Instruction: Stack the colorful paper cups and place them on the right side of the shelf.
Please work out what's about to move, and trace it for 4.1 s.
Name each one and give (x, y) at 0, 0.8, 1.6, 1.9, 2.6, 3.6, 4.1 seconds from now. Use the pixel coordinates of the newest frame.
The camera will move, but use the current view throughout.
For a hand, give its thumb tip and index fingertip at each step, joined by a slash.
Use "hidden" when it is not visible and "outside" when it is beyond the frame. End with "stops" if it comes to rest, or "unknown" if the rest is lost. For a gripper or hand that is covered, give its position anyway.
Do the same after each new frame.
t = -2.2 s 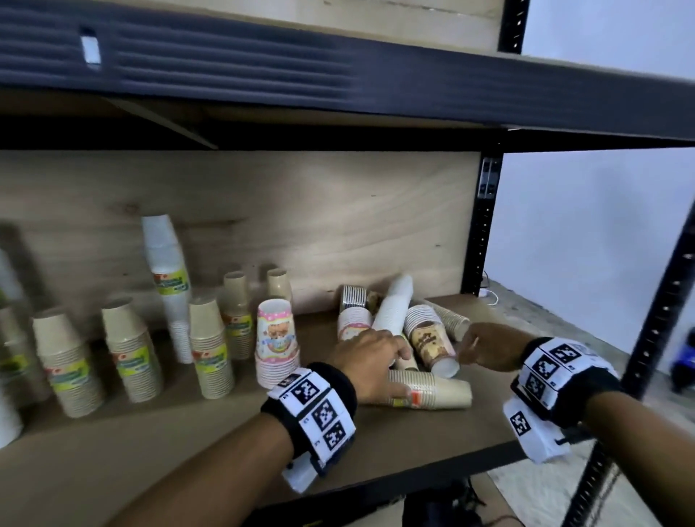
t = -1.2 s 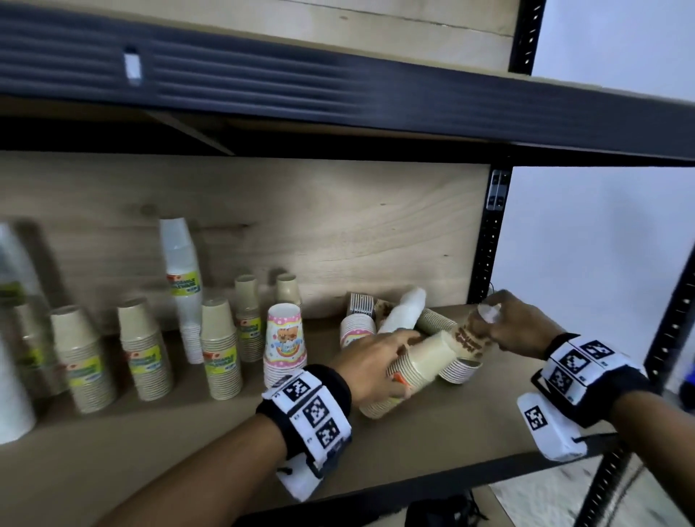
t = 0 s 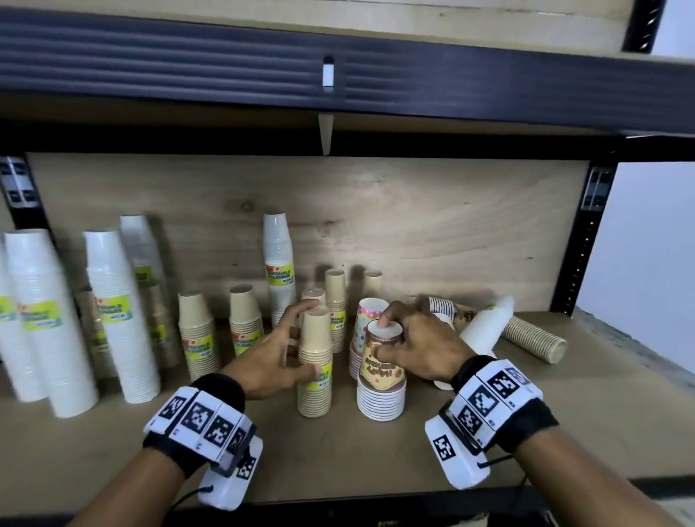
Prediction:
tan paper cup stack: (315, 364) (312, 363) (325, 352) stops
brown printed cup stack: (382, 369) (371, 369) (393, 356) stops
tall white cup stack: (485, 328) (485, 328) (475, 339) (464, 348) (561, 307) (554, 300) (563, 303)
pink printed cup stack: (439, 331) (439, 331) (448, 341) (440, 337) (451, 336) (456, 345) (454, 346)
left hand: (322, 369)/(322, 298) (318, 357)/(315, 303) (470, 366)/(458, 341) (454, 390)/(436, 352) (473, 373)/(464, 335) (465, 317)/(459, 302) (456, 319)/(440, 295)
right hand: (375, 352)/(382, 326) (375, 355)/(370, 332) (486, 307)/(517, 313) (469, 312)/(508, 308) (546, 308)/(563, 303) (540, 305)/(551, 289) (548, 307)/(561, 284)

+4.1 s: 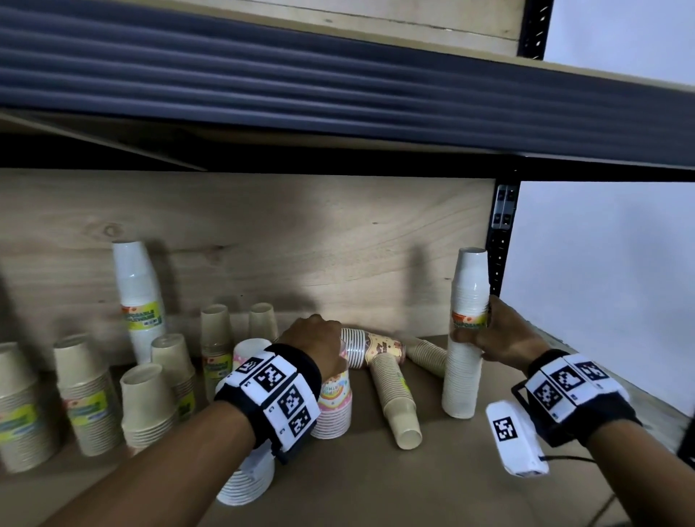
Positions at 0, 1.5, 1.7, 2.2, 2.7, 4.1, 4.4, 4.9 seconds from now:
tall white cup stack: (466, 332) (519, 331) (520, 331) (522, 324) stops
pink printed cup stack: (332, 400) (336, 384) stops
tan paper cup stack: (395, 400) (395, 400) (407, 417) (392, 385) (391, 394) (428, 383) (471, 396) (483, 390)
tan paper cup stack: (428, 355) (428, 355) (428, 355) (429, 355) (425, 356) (499, 400) (558, 409) (569, 396)
left hand: (348, 360)/(336, 331) (409, 382)/(396, 347) (420, 421)/(407, 384) (426, 456)/(421, 428) (399, 411)/(406, 394) (439, 370)/(422, 318) (479, 386)/(472, 336) (489, 378)/(482, 329)
right hand: (450, 338)/(464, 311) (507, 355)/(533, 332) (517, 367)/(540, 368) (435, 366)/(445, 360) (438, 366)/(445, 355) (485, 427)/(507, 397) (536, 432)/(569, 416) (543, 417)/(576, 402)

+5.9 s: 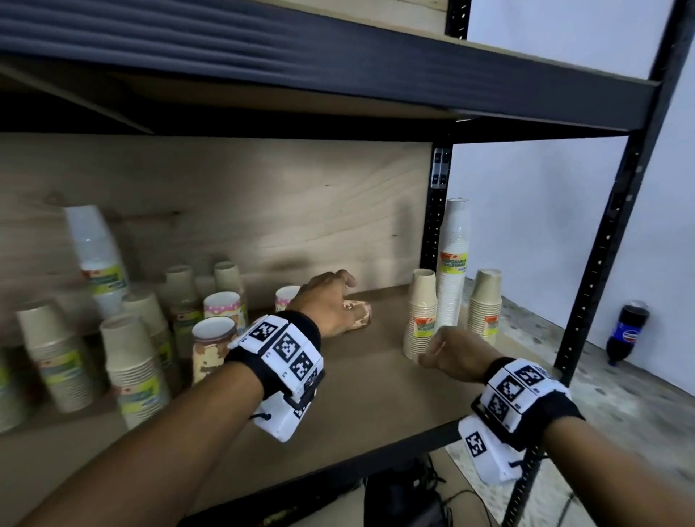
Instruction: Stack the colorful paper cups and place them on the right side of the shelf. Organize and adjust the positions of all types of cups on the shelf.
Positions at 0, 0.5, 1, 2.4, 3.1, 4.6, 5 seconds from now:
tan paper cup stack: (135, 369) (135, 369) (135, 369) (135, 369) (125, 382) (292, 345) (285, 329)
brown printed cup stack: (213, 348) (213, 348) (213, 348) hidden (206, 373) (366, 344) (359, 348)
pink printed cup stack: (287, 298) (290, 325) (286, 318) (281, 327) (272, 317) stops
brown printed cup stack: (355, 313) (332, 313) (333, 313) (353, 315) (353, 300) stops
left hand: (369, 306)/(355, 284) (301, 310)/(297, 282) (297, 305)/(300, 290) (297, 314)/(300, 288) (145, 332)/(138, 293) (321, 320)/(300, 295) (272, 297)/(246, 272)
right hand: (411, 360)/(431, 360) (339, 336)/(354, 300) (343, 319)/(348, 296) (349, 318)/(347, 271) (176, 356)/(201, 317) (354, 329)/(357, 301) (329, 306)/(343, 273)

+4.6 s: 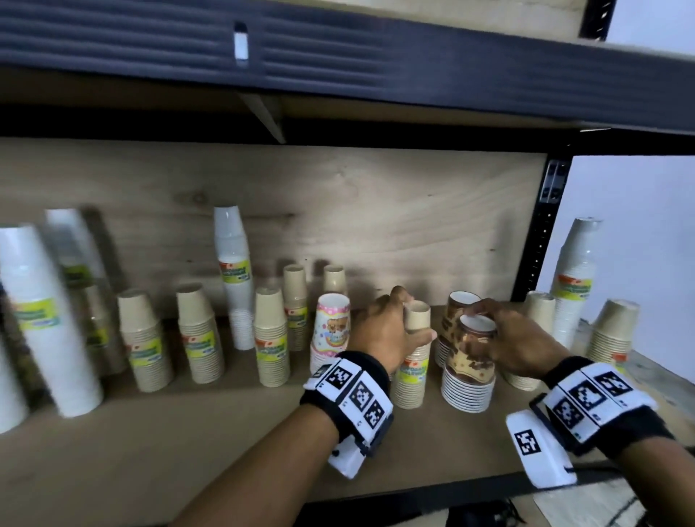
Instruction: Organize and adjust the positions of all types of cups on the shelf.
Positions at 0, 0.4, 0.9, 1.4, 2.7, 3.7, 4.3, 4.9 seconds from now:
tan paper cup stack: (413, 356) (417, 343) stops
tall white cup stack: (572, 283) (572, 283) (572, 283) (572, 283) (572, 283) (576, 272) (570, 262) (483, 227)
pink printed cup stack: (330, 331) (330, 331) (325, 342) (324, 341) (450, 393) stops
tan paper cup stack: (271, 337) (271, 337) (268, 340) (267, 338) (365, 353) (363, 359) stops
left hand: (435, 334)/(411, 305) (393, 306)/(365, 279) (282, 309)/(277, 280) (280, 315)/(278, 287) (377, 327)/(372, 290) (364, 289)/(346, 270) (369, 286)/(353, 274) (367, 256)/(345, 234)
right hand: (463, 346)/(466, 318) (444, 320)/(456, 288) (308, 321)/(327, 297) (320, 322)/(325, 306) (442, 367)/(448, 341) (549, 250)/(614, 239) (567, 263)/(593, 254) (449, 239)/(439, 187)

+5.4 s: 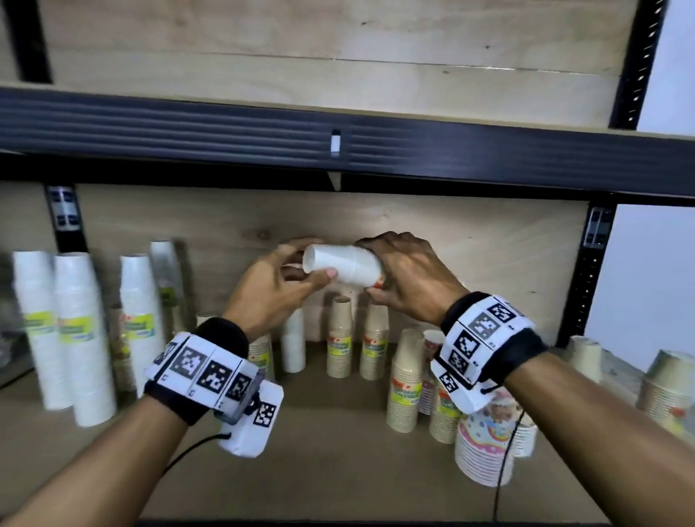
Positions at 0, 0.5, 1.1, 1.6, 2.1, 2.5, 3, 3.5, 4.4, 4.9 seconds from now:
tall white cup stack: (353, 268) (249, 261) (172, 322) (120, 340) (121, 355) (74, 363) outside outside outside outside
tall white cup stack: (292, 337) (292, 337) (292, 337) (277, 300) (288, 308) (220, 323) (45, 361) (36, 350) (47, 353) (47, 353)
tall white cup stack: (142, 323) (142, 323) (142, 323) (142, 323) (142, 323) (142, 323) (142, 323) (142, 323) (113, 328) (128, 328)
left hand: (333, 271)/(322, 245) (195, 228)/(193, 210) (168, 270)/(164, 246) (127, 294)/(131, 268) (138, 308)/(113, 258) (105, 344)/(77, 303) (10, 339)/outside (13, 346)/(0, 297) outside (48, 287)/(10, 246)
right hand: (367, 294)/(357, 246) (281, 305)/(288, 256) (275, 305)/(296, 273) (277, 282)/(304, 269) (286, 281)/(313, 266) (210, 289)/(251, 263) (23, 332)/(92, 300) (8, 323)/(76, 291) (114, 296)/(136, 289) (125, 303)/(164, 265)

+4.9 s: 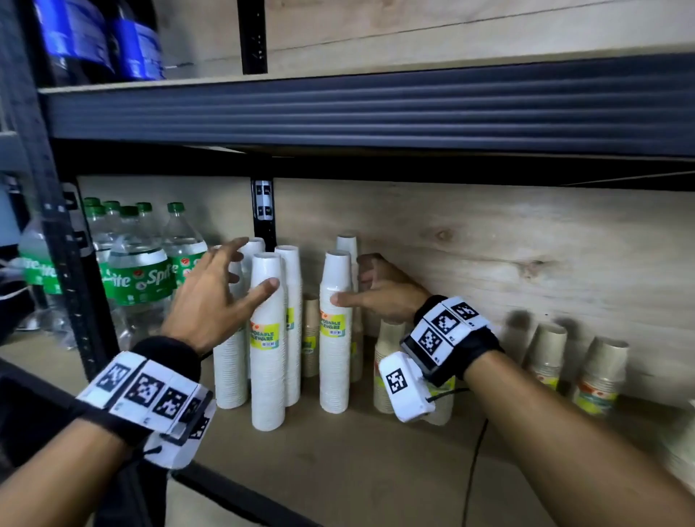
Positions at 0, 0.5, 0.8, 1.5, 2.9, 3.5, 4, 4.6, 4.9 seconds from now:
tall white cup stack: (267, 341) (274, 342) (351, 354) (499, 359) (507, 338) stops
tall white cup stack: (335, 331) (337, 335) (428, 370) (572, 370) (569, 353) stops
tan paper cup stack: (388, 364) (388, 364) (388, 364) (388, 364) (388, 364) (389, 362) (401, 401) (570, 471) (573, 472)
tan paper cup stack: (440, 402) (440, 402) (440, 402) (440, 402) (440, 402) (443, 415) (446, 427) (649, 505) (647, 502)
left hand: (277, 282)/(249, 239) (289, 289)/(267, 249) (369, 293)/(344, 251) (522, 304)/(495, 251) (400, 316)/(382, 296) (396, 341)/(388, 312) (406, 373)/(397, 341) (578, 436)/(563, 380) (583, 433)/(558, 368)
right hand: (329, 303)/(354, 264) (324, 297)/(344, 279) (411, 297)/(419, 291) (550, 308)/(562, 302) (441, 317)/(446, 292) (428, 359)/(429, 322) (444, 388)/(442, 355) (662, 469)/(654, 414) (655, 460)/(659, 411)

